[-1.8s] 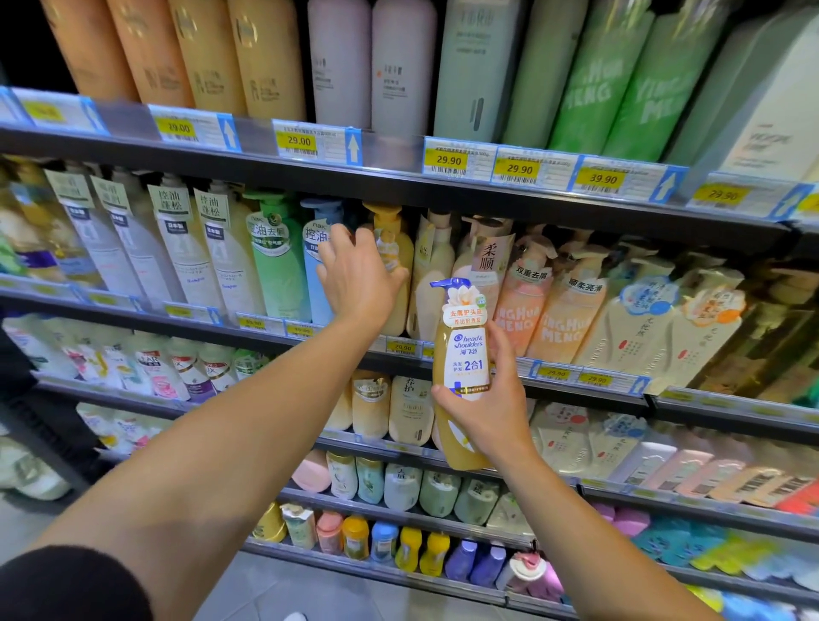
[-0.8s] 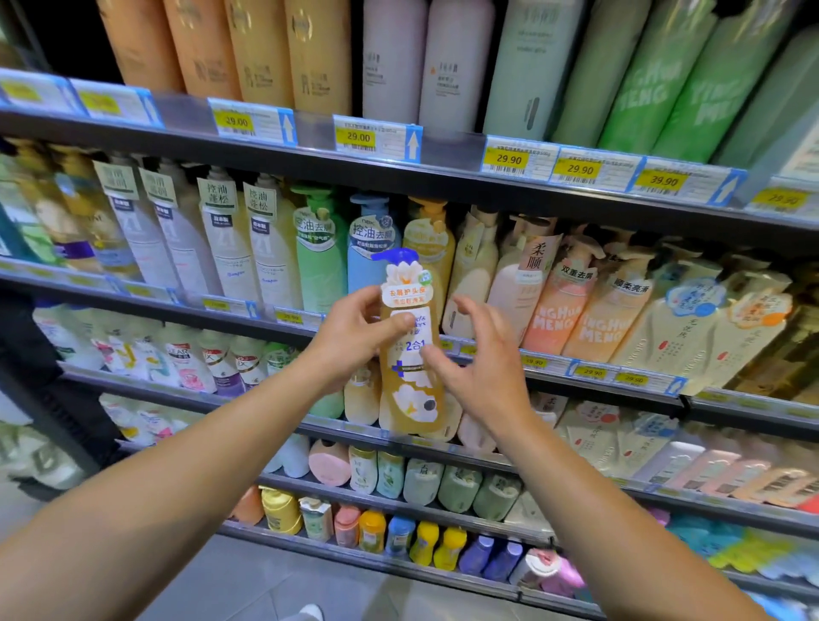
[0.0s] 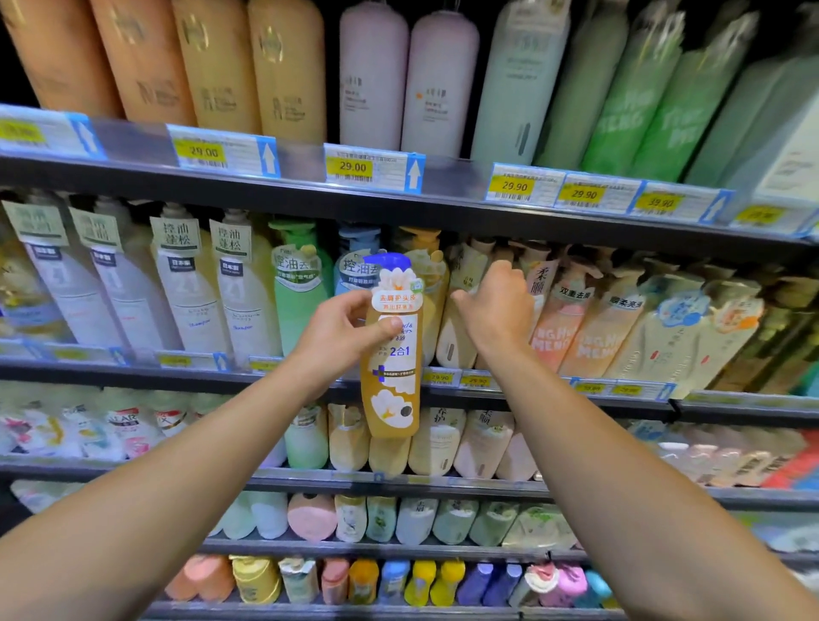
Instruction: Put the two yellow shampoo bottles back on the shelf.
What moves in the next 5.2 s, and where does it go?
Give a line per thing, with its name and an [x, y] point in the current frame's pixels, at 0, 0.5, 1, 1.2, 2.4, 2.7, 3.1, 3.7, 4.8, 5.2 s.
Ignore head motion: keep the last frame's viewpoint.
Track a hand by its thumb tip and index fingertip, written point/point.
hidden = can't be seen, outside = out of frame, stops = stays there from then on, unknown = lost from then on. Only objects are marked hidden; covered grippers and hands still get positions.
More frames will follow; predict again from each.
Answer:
yellow Head & Shoulders bottle with blue pump: [392, 348] [407, 348] [411, 348] [406, 347] [332, 342] [334, 333] [359, 338] [358, 336] stops
pale yellow bottle with yellow pump: [427, 284] [427, 284] [427, 284] [427, 284] [412, 301] stops
left hand: [400, 321]/[397, 302] [414, 320]/[412, 300] [418, 322]/[416, 302] [411, 322]/[411, 303] [338, 314]/[334, 292] [340, 303]/[338, 284] [364, 309]/[361, 289] [361, 309]/[359, 290] [356, 305]/[355, 287] [364, 304]/[359, 285]
right hand: [458, 288]/[486, 281] [467, 300]/[499, 284] [481, 293]/[502, 286] [486, 294]/[499, 281] [402, 283]/[433, 293] [448, 275]/[448, 271] [389, 286]/[429, 290] [413, 292]/[433, 283] [403, 287]/[436, 276] [404, 281]/[434, 267]

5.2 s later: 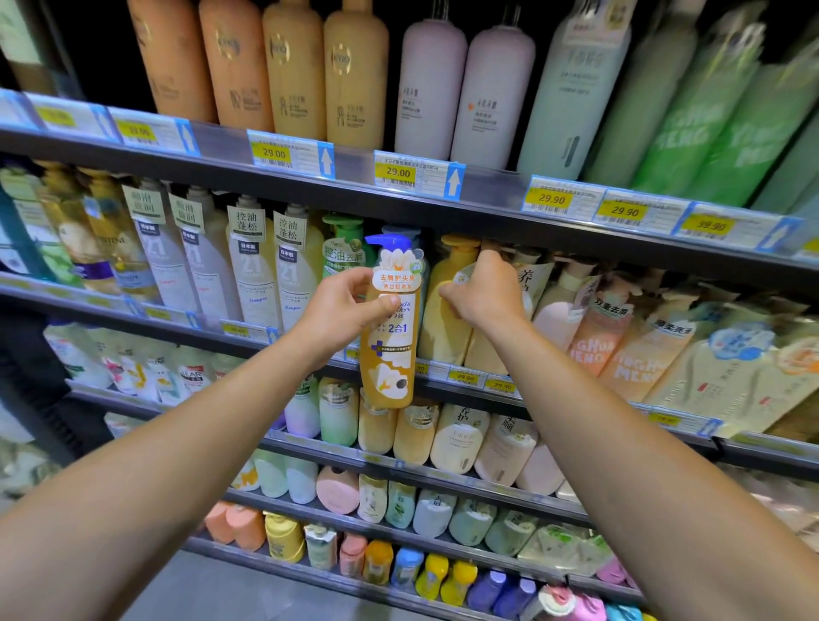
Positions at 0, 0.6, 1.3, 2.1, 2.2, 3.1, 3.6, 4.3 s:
yellow Head & Shoulders bottle with blue pump: [390, 323] [395, 345] [432, 377] outside outside outside outside outside
left hand: [398, 299]/[396, 281] [403, 321]/[402, 296] [426, 446]/[405, 373] outside outside outside outside outside
right hand: [439, 282]/[469, 271] [442, 302]/[442, 279] [443, 288]/[442, 274] outside/[14, 102] outside outside outside outside

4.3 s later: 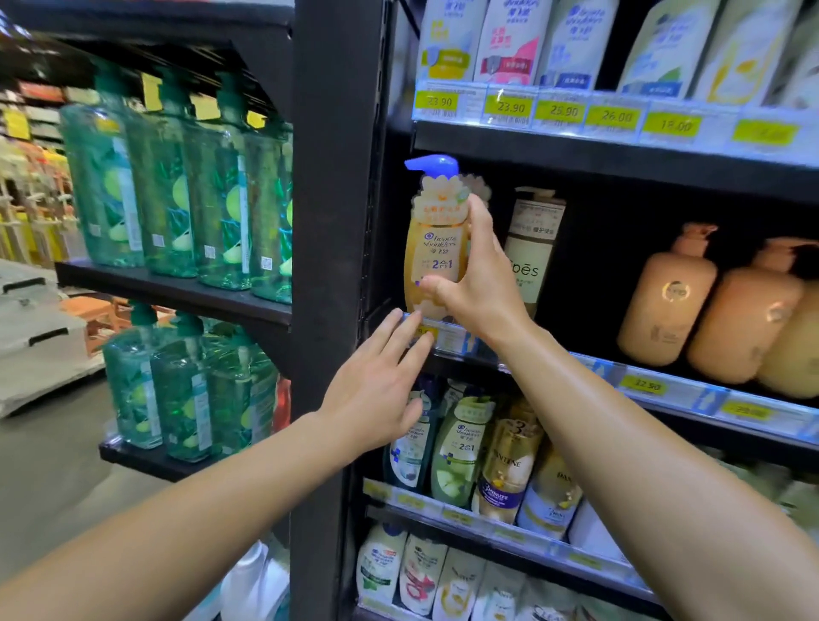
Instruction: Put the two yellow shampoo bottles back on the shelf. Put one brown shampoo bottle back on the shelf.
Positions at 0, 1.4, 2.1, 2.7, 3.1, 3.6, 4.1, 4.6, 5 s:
yellow Head & Shoulders bottle with blue pump: [438, 246] [451, 250] [453, 257] stops
left hand: [416, 398]/[419, 336] [421, 390]/[432, 328] [511, 427]/[513, 361] outside unknown
right hand: [423, 279]/[465, 193] [432, 265]/[484, 224] [561, 413]/[582, 350] outside unknown

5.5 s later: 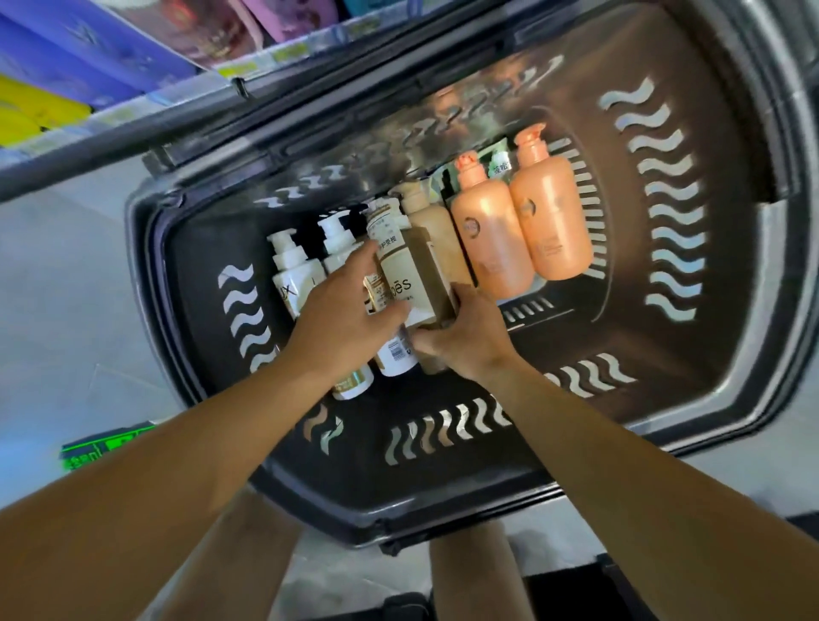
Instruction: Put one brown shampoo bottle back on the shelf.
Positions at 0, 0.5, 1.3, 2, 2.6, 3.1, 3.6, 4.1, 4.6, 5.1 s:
brown Spes pump bottle: [412, 282] [379, 294] [404, 308] hidden hidden hidden hidden hidden hidden hidden
left hand: [409, 298]/[379, 234] [407, 300]/[363, 234] [417, 309]/[391, 243] unknown
right hand: [408, 338]/[436, 297] [378, 392]/[417, 300] [428, 393]/[407, 330] unknown

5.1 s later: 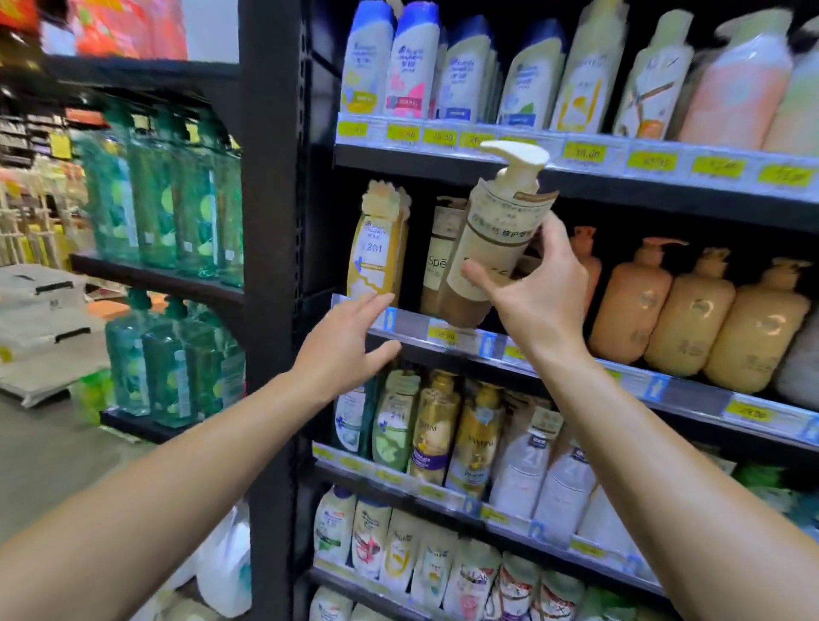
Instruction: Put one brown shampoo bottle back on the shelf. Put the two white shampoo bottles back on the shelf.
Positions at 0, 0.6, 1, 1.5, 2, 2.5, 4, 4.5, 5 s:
brown Spes pump bottle: [490, 243] [449, 254] [445, 258] [435, 259] [431, 266] [432, 265] hidden hidden hidden
left hand: [397, 342]/[388, 291] [385, 364]/[392, 318] [384, 362]/[393, 318] [378, 361]/[391, 317] [377, 360]/[391, 318] [377, 359]/[388, 316] outside outside outside
right hand: [462, 260]/[518, 208] [427, 267]/[473, 225] [426, 262]/[462, 239] [417, 258]/[452, 252] [406, 294]/[446, 285] [414, 296]/[453, 285] unknown

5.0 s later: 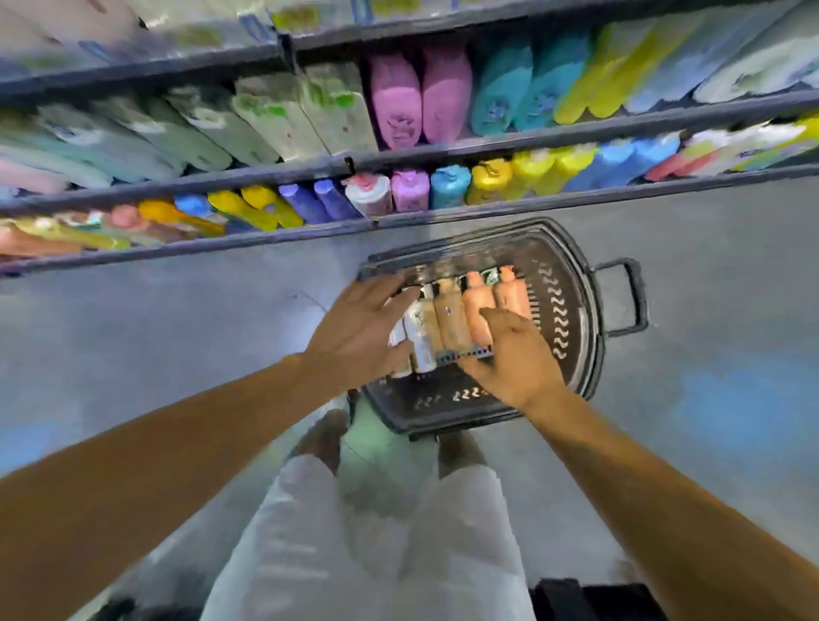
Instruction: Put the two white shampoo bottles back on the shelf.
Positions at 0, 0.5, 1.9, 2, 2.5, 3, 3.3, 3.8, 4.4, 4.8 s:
white and gold LUX pump bottle: [398, 346] [398, 346] [418, 329] [423, 329] [417, 336] [318, 327] [126, 324] outside hidden hidden
white and gold LUX pump bottle: [418, 333] [418, 333] [449, 321] [456, 319] [458, 334] [386, 346] [244, 340] outside hidden hidden
left hand: [405, 343]/[409, 287] [410, 349]/[393, 319] [428, 334]/[408, 318] [433, 334]/[413, 320] [428, 343]/[412, 316] [333, 344]/[317, 297] [158, 346]/[108, 277] unknown
right hand: [462, 353]/[480, 308] [442, 356]/[453, 328] [459, 326]/[459, 322] [468, 322]/[461, 322] [455, 346]/[455, 336] [371, 372]/[391, 343] [235, 385]/[267, 294] unknown

